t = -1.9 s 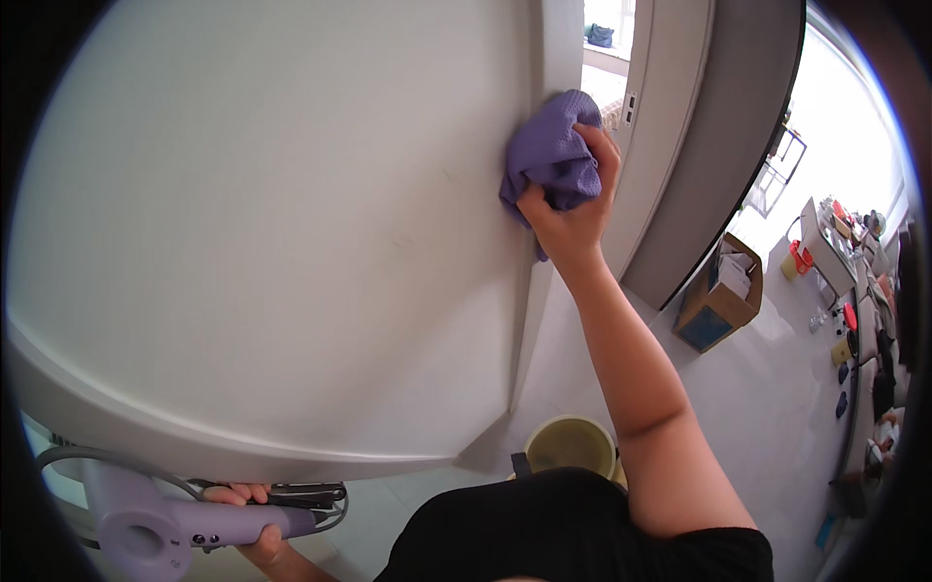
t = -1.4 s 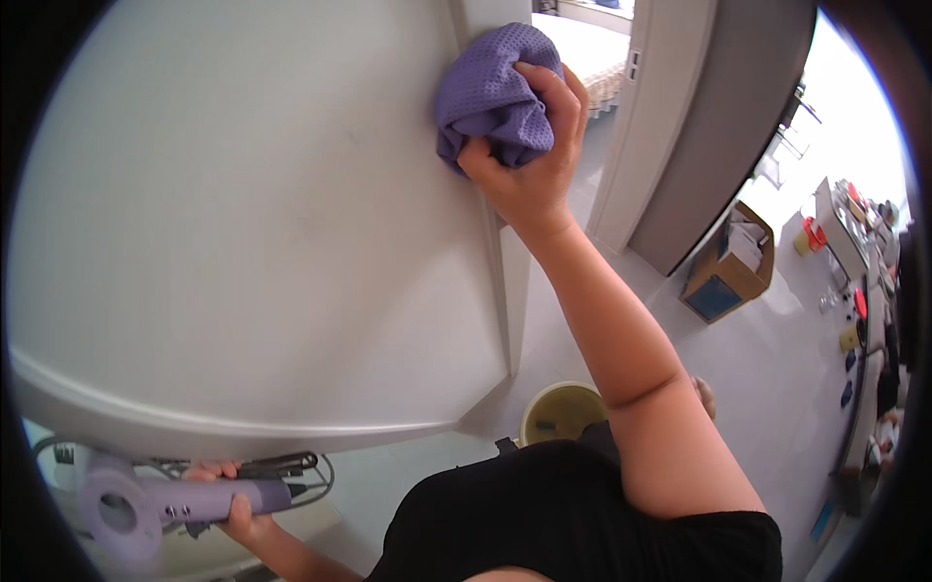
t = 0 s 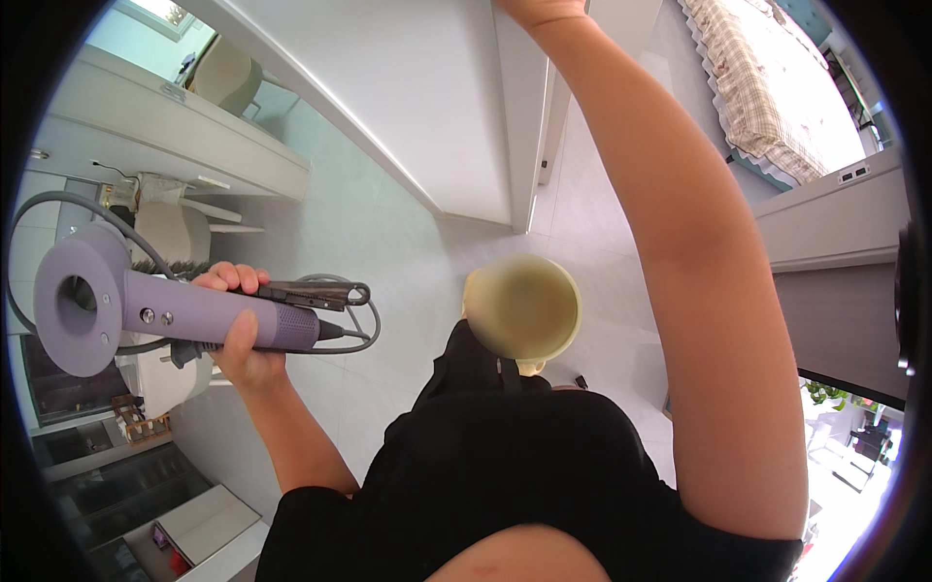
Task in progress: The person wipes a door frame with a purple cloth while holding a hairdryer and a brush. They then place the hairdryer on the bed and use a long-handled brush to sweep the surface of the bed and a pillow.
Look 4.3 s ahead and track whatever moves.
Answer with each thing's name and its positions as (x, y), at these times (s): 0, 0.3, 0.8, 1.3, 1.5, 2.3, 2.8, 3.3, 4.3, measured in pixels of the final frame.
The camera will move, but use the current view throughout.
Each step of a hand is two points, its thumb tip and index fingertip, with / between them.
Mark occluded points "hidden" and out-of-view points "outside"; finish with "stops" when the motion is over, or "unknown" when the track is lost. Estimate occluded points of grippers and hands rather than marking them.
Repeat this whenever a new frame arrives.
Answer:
purple cloth: hidden hidden outside (511, 7) outside outside (533, 3) outside (883, 188)
lilac hairdryer with cord: (138, 306) (151, 299) (162, 246) (204, 116) (186, 124) (198, 133) (197, 148) (170, 145) (792, 8)
long-handled white brush with dark bristles: (175, 271) (186, 266) (50, 245) (94, 107) (82, 115) (106, 131) (106, 135) (192, 94) outside
left hand: (247, 323)/(219, 280) (256, 319)/(230, 277) (289, 266)/(246, 226) (316, 149)/(285, 108) (293, 141)/(261, 104) (282, 153)/(258, 123) (286, 158)/(259, 126) (296, 156)/(261, 116) (773, 135)/(743, 61)
right hand: outside outside outside (510, 25)/outside unknown

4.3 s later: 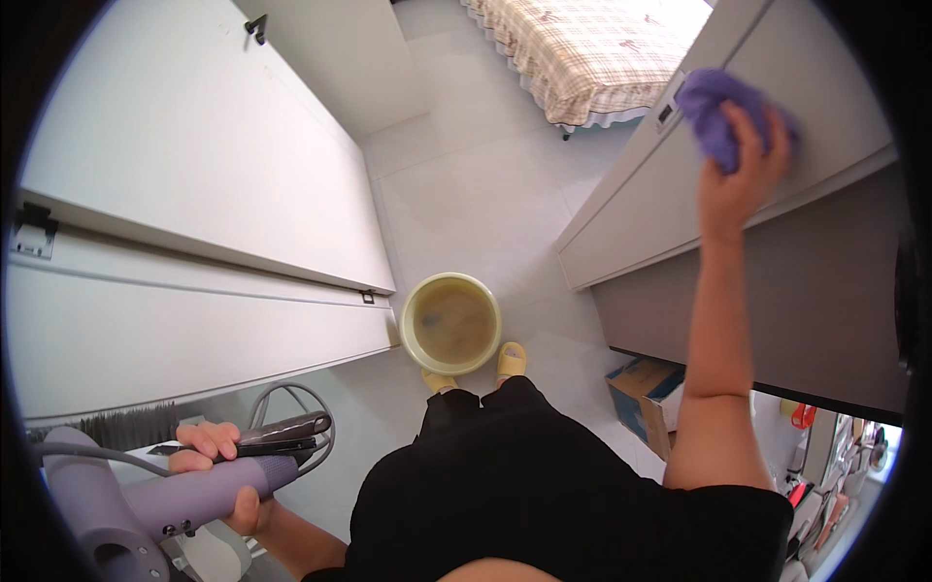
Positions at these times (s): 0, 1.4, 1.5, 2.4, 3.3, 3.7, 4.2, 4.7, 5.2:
purple cloth: (724, 115) (667, 210) (678, 200) (778, 204) (851, 195) (849, 198) (851, 203) (832, 178) (801, 48)
lilac hairdryer with cord: (146, 509) (514, 77) (551, 62) (792, 45) (755, 68) (758, 68) (751, 69) (705, 30) outside
long-handled white brush with dark bristles: (138, 448) outside outside outside outside outside outside outside outside
left hand: (248, 498)/(200, 460) (613, 219)/(583, 139) (636, 207)/(608, 127) (779, 130)/(772, 96) (745, 144)/(738, 102) (747, 144)/(745, 98) (743, 146)/(747, 110) (693, 93)/(693, 63) (570, 4)/outside
right hand: (725, 138)/(733, 107) (668, 221)/(668, 204) (681, 213)/(686, 194) (770, 209)/(801, 215) (842, 189)/(876, 218) (844, 189)/(881, 221) (838, 194)/(878, 227) (821, 170)/(862, 192) (779, 45)/(813, 41)

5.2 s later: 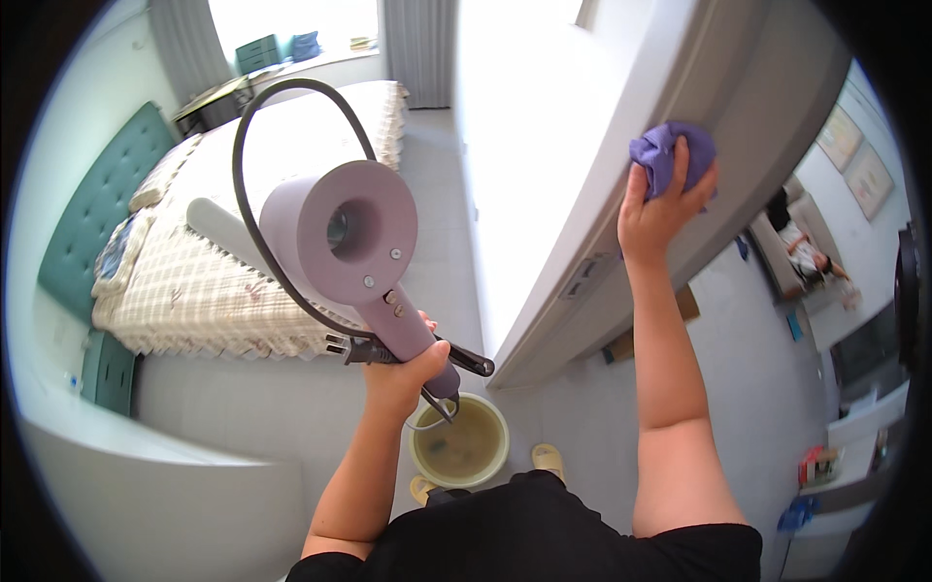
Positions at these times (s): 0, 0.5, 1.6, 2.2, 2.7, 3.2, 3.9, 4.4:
purple cloth: (671, 157) (732, 90) (715, 130) (727, 141) (634, 257) (683, 218) (384, 226) (347, 260)
lilac hairdryer with cord: (364, 266) (379, 276) (406, 270) (387, 257) (370, 228) (364, 192) (300, 209) (310, 229)
long-handled white brush with dark bristles: (240, 243) (276, 231) (323, 254) (305, 244) (307, 193) (313, 181) (271, 213) (291, 239)
left hand: (444, 349)/(415, 315) (432, 363)/(420, 328) (423, 380)/(415, 338) (394, 371)/(386, 325) (382, 312)/(378, 280) (358, 246)/(360, 228) (300, 234)/(298, 234) (290, 252)/(294, 253)
right hand: (635, 163)/(679, 139) (700, 89)/(746, 78) (690, 136)/(731, 120) (698, 143)/(733, 126) (608, 254)/(650, 250) (663, 207)/(703, 217) (390, 208)/(409, 196) (353, 244)/(369, 238)

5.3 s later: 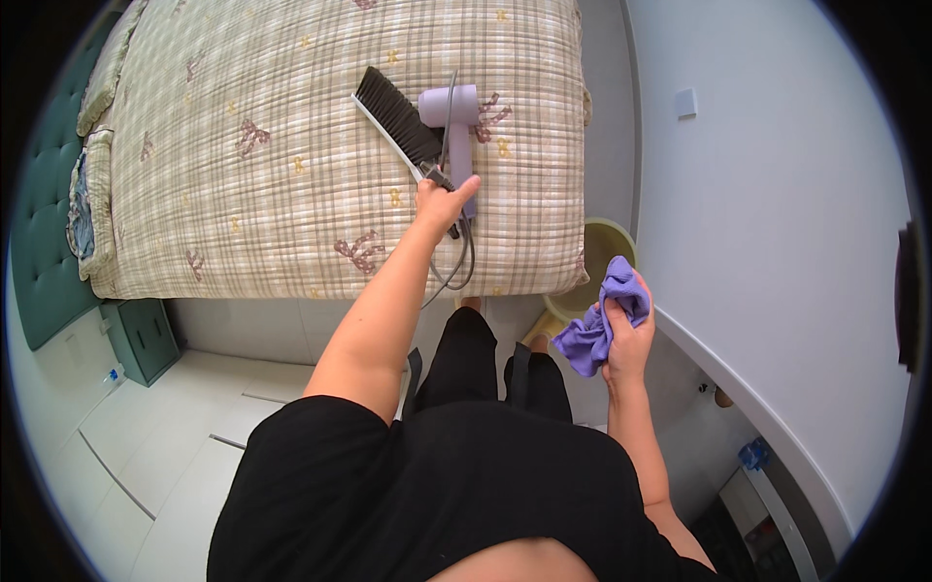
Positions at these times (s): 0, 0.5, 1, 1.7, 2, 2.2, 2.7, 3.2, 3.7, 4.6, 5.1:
purple cloth: (604, 317) (594, 324) (592, 311) (811, 471) hidden (849, 506) (825, 468) (818, 522) (819, 503) stops
thin black pen-like tool: hidden (419, 210) (367, 233) (743, 374) (790, 455) (794, 455) (786, 418) (790, 379) (768, 313) (706, 248) (696, 248)
left hand: (480, 182)/(445, 171) (412, 202)/(408, 197) (376, 238)/(374, 241) (719, 400)/(717, 402) (769, 474)/(762, 473) (774, 473)/(767, 471) (766, 435)/(758, 437) (766, 405)/(759, 409) (747, 351)/(739, 356) (698, 291)/(690, 299) (690, 293)/(682, 299)
right hand: (609, 299)/(627, 273) (593, 303)/(608, 280) (592, 295)/(604, 271) (816, 510)/(825, 495) unknown

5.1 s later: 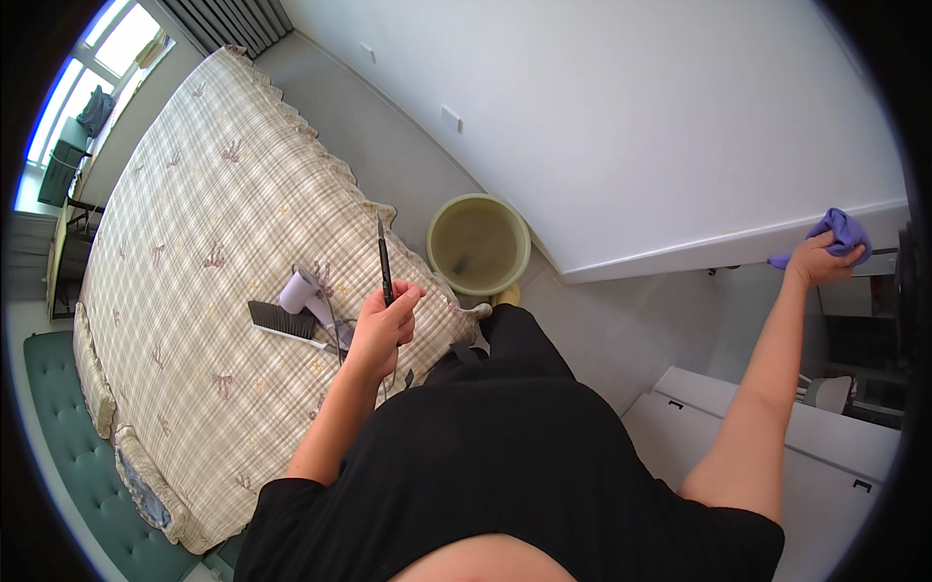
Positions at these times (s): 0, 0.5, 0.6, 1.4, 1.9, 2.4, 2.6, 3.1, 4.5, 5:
purple cloth: (836, 236) (813, 239) (795, 245) (523, 244) (438, 230) (438, 230) (438, 230) (438, 230) hidden hidden
lilac hairdryer with cord: (309, 298) (309, 298) (309, 298) (309, 298) (309, 298) (309, 298) (309, 298) (309, 298) (318, 297) (208, 169)
long-handled white brush with dark bristles: (293, 327) (293, 327) (293, 327) (293, 327) (293, 327) (293, 327) (293, 327) (296, 334) (290, 343) (203, 309)
thin black pen-like tool: (384, 266) (380, 263) (389, 262) (366, 294) (375, 312) (377, 307) (370, 272) (357, 319) (344, 312) (221, 171)
left hand: (412, 289)/(418, 295) (410, 288)/(413, 293) (416, 285)/(419, 292) (394, 304)/(396, 308) (400, 306)/(406, 307) (401, 317)/(398, 316) (379, 354)/(369, 360) (349, 347)/(349, 351) (355, 356)/(351, 361) (252, 310)/(250, 316)
right hand: (829, 227)/(859, 249) (810, 229)/(838, 257) (795, 235)/(820, 262) (526, 219)/(517, 225) (459, 205)/(462, 211) (371, 310)/(373, 320) (377, 279)/(381, 289) (361, 331)/(368, 339) (345, 335)/(356, 315) (221, 192)/(232, 185)

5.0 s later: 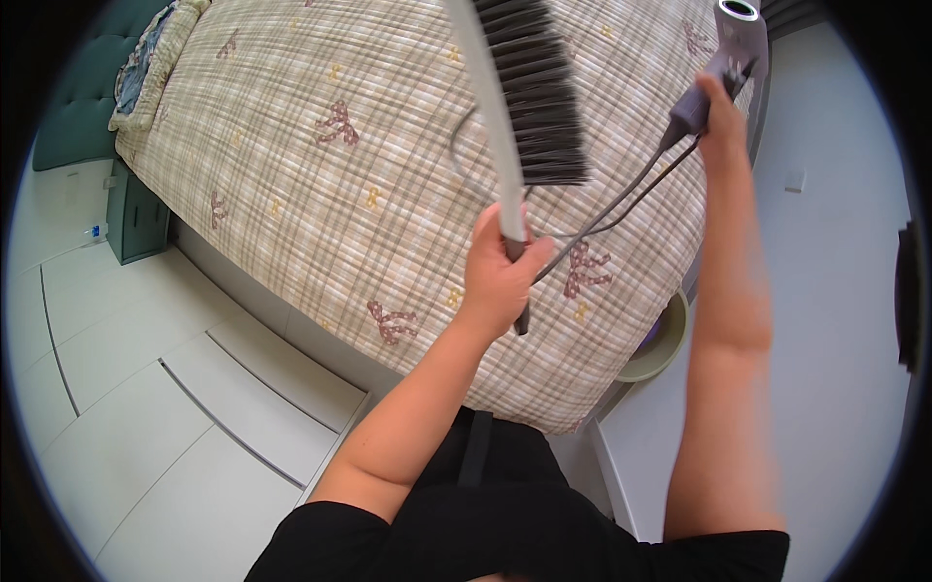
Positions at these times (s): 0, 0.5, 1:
lilac hairdryer with cord: (732, 51) (658, 69) (658, 69)
long-handled white brush with dark bristles: (521, 124) (420, 203) (473, 206)
thin black pen-like tool: (735, 80) (665, 104) (665, 104)
left hand: (546, 234)/(529, 225) (439, 264)/(449, 278) (489, 316)/(491, 308)
right hand: (698, 74)/(698, 83) (663, 114)/(702, 115) (519, 300)/(528, 264)

